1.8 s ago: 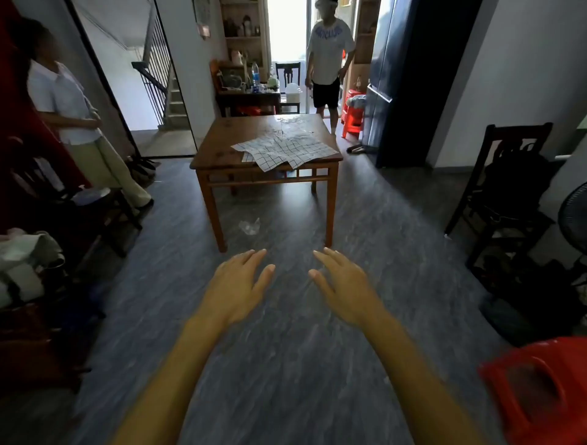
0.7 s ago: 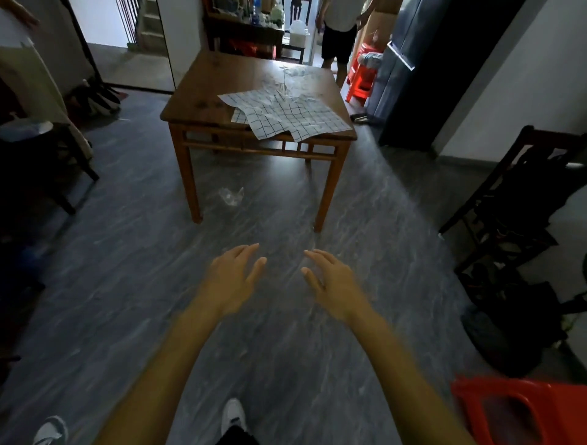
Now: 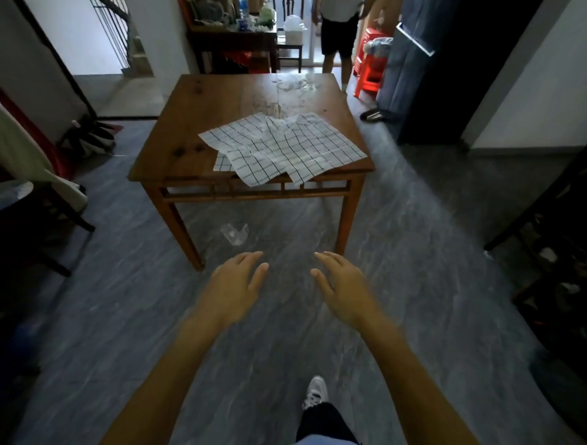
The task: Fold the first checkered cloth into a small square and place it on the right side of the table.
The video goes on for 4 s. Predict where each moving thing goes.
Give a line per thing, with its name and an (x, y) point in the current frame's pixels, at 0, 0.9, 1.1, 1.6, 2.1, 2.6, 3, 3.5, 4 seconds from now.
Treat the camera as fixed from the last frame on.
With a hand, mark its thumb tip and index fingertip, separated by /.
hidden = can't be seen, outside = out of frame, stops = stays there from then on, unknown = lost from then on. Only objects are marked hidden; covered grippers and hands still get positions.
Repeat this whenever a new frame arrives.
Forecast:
white checkered cloth: (314, 146) (314, 146) (314, 146) (314, 146) (308, 141) (306, 134) (293, 125) (292, 101) (293, 105)
left hand: (266, 262)/(260, 251) (289, 148)/(285, 145) (289, 145)/(287, 143) (312, 170)/(307, 162) (309, 168)/(308, 170) (305, 154)/(301, 151) (275, 112)/(276, 115) (257, 62)/(257, 59) (262, 37)/(262, 35)
right hand: (314, 268)/(317, 252) (306, 153)/(309, 148) (306, 149)/(309, 146) (317, 160)/(319, 157) (321, 170)/(321, 163) (321, 150)/(319, 149) (321, 127)/(316, 124) (324, 65)/(319, 58) (317, 42)/(317, 42)

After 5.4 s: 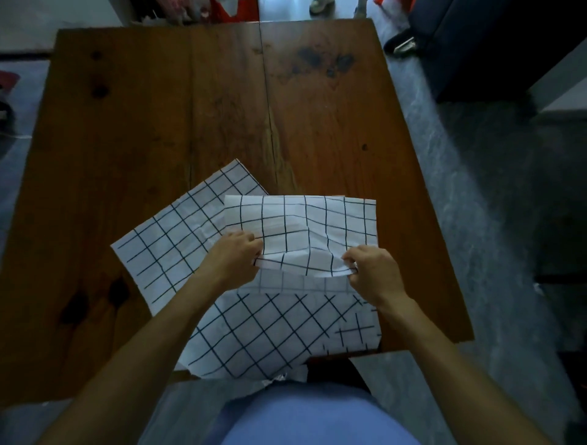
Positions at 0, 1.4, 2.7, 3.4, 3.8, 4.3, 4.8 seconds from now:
white checkered cloth: (301, 240) (304, 250) (300, 251) (302, 250) (302, 251) (302, 256) (301, 245)
left hand: (259, 255)/(258, 252) (270, 222)/(253, 200) (264, 219)/(247, 195) (297, 224)/(287, 197) (267, 224)/(248, 201) (289, 217)/(292, 205) (287, 198)/(290, 197)
right hand: (351, 268)/(343, 257) (331, 223)/(340, 203) (336, 222)/(347, 203) (311, 224)/(313, 202) (343, 222)/(355, 204) (313, 214)/(315, 196) (304, 198)/(304, 200)

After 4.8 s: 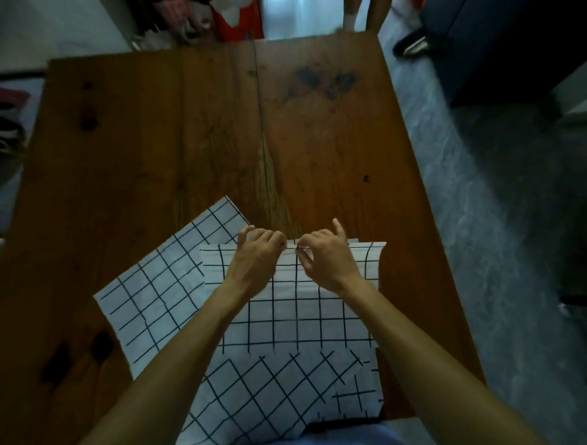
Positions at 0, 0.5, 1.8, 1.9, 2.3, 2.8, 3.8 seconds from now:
white checkered cloth: (293, 298) (264, 288) (262, 343) (264, 340) (255, 309) (242, 306) (268, 294)
left hand: (279, 247)/(282, 246) (249, 244)/(243, 222) (253, 288)/(251, 278) (252, 290)/(247, 286) (215, 299)/(218, 291) (223, 284)/(218, 260) (237, 269)/(242, 258)
right hand: (297, 247)/(297, 248) (286, 257)/(286, 267) (253, 269)/(246, 252) (253, 264)/(252, 256) (273, 234)/(272, 245) (238, 254)/(237, 262) (272, 246)/(270, 247)

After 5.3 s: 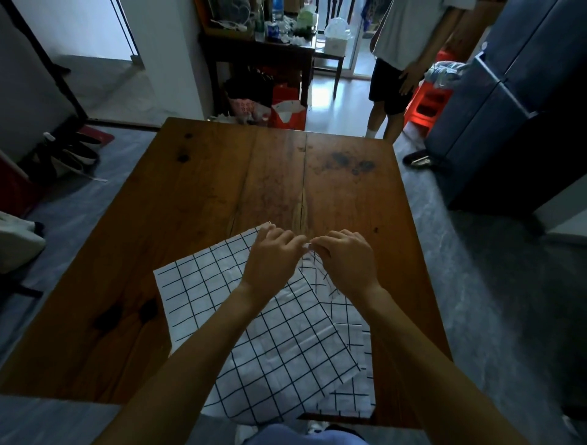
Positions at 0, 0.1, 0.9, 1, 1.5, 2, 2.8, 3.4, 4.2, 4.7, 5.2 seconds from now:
white checkered cloth: (314, 268) (313, 268) (321, 254) (319, 251) (330, 272) (324, 289) (325, 317) (324, 315) (318, 319) (317, 311) (323, 272)
left hand: (306, 248)/(304, 239) (298, 250)/(299, 246) (314, 229)/(317, 234) (315, 231)/(319, 234) (332, 241)/(329, 236) (304, 245)/(307, 250) (312, 312)/(308, 288) (322, 315)/(315, 287) (297, 307)/(291, 290) (304, 292)/(287, 280) (308, 252)/(310, 253)
right hand: (310, 245)/(310, 243) (315, 243)/(314, 244) (337, 235)/(331, 244) (341, 240)/(336, 229) (334, 241)/(331, 245) (339, 256)/(336, 260) (313, 313)/(316, 292) (313, 308)/(317, 289) (320, 313)/(315, 290) (323, 292)/(321, 290) (343, 261)/(341, 256)

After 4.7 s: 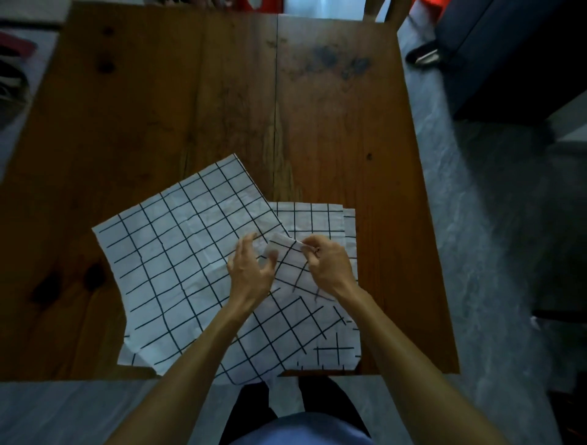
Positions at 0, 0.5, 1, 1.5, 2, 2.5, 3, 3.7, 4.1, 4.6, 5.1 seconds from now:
white checkered cloth: (295, 266) (296, 228) (291, 222) (286, 224) (305, 237) (289, 228) (286, 209) (346, 302) (505, 412) outside outside
left hand: (279, 246)/(258, 231) (273, 205)/(276, 205) (266, 193)/(260, 193) (253, 185)/(247, 187) (297, 188)/(297, 193) (254, 180)/(258, 182) (264, 195)/(241, 152) (317, 289)/(317, 280) (504, 422)/(504, 402) outside outside
right hand: (302, 244)/(300, 241) (323, 213)/(320, 205) (307, 195)/(301, 197) (326, 179)/(316, 184) (301, 200)/(298, 198) (335, 228)/(333, 223) (312, 202)/(306, 202) (380, 301)/(384, 284) (558, 439)/(573, 401) outside outside

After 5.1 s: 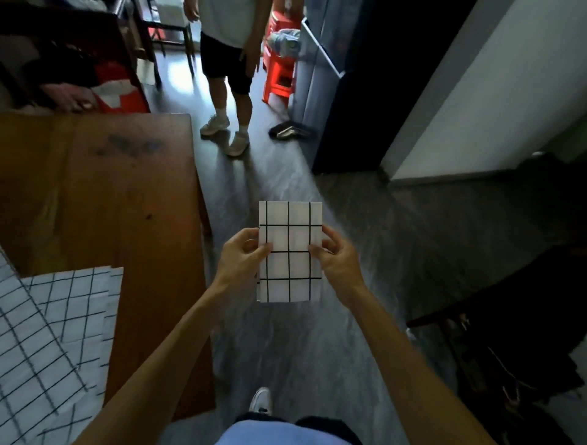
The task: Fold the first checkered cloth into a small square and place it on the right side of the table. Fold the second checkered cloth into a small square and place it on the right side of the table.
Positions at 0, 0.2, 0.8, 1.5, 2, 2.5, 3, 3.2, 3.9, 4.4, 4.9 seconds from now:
white checkered cloth: (290, 251) (282, 213) (268, 111) (194, 74) (144, 64) (115, 70) (106, 111) (103, 129) (107, 132) stops
left hand: (273, 243)/(271, 232) (267, 203)/(262, 195) (258, 102)/(251, 99) (182, 64)/(174, 64) (135, 59)/(125, 64) (117, 72)/(112, 74) (115, 114)/(112, 122) (114, 130)/(115, 141) (147, 81)/(154, 91) (245, 48)/(261, 75) (271, 103)/(283, 129)
right hand: (310, 244)/(317, 223) (299, 201)/(303, 182) (280, 98)/(278, 79) (201, 60)/(193, 52) (144, 49)/(131, 43) (103, 60)/(88, 56) (90, 102)/(77, 111) (85, 120)/(70, 131) (128, 89)/(114, 94) (228, 63)/(227, 77) (249, 107)/(242, 127)

